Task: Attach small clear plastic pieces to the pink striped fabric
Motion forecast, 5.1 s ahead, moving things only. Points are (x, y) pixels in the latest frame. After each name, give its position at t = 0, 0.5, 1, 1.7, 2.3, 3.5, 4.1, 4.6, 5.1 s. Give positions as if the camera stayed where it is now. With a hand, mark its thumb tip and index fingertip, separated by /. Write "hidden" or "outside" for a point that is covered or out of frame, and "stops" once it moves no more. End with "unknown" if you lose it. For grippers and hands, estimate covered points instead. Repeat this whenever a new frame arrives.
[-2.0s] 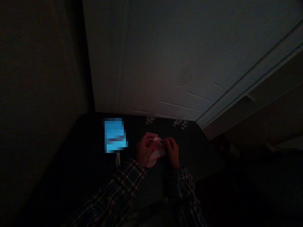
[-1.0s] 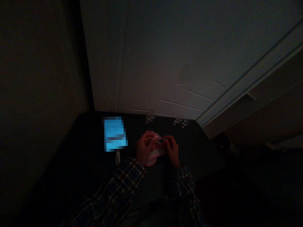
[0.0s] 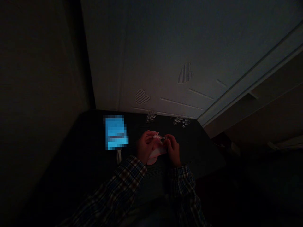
right hand: (168, 139)/(165, 137) (166, 140)/(166, 134) (166, 140)/(164, 137) (165, 141)/(165, 134) (166, 140)/(163, 139) (165, 140)/(164, 137) (165, 140)/(164, 138) (166, 140)/(164, 142) (167, 140)/(165, 146)

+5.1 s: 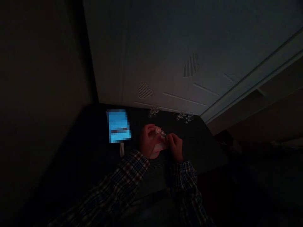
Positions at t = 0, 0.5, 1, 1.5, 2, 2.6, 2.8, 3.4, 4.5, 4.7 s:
left hand: (159, 134)/(155, 126) (159, 133)/(156, 127) (160, 134)/(162, 133) (160, 136)/(163, 133) (160, 136)/(164, 135) (162, 136)/(166, 134) (160, 136)/(165, 133) (160, 136)/(163, 134) stops
right hand: (170, 135)/(167, 141) (171, 135)/(167, 138) (172, 134)/(168, 137) (173, 134)/(168, 135) (173, 135)/(169, 135) (174, 134)/(170, 134) (173, 135)/(169, 135) (173, 135)/(170, 134) (173, 134)/(169, 140) (173, 135)/(169, 140)

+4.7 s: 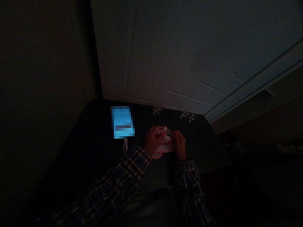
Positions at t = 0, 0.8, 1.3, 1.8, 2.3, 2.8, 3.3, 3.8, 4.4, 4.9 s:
right hand: (176, 133)/(172, 138) (173, 134)/(172, 130) (174, 134)/(172, 130) (175, 133)/(172, 140) (172, 135)/(170, 133) (171, 134)/(171, 130) (172, 135)/(173, 127) (174, 133)/(171, 130) (175, 132)/(171, 134) (174, 134)/(173, 129)

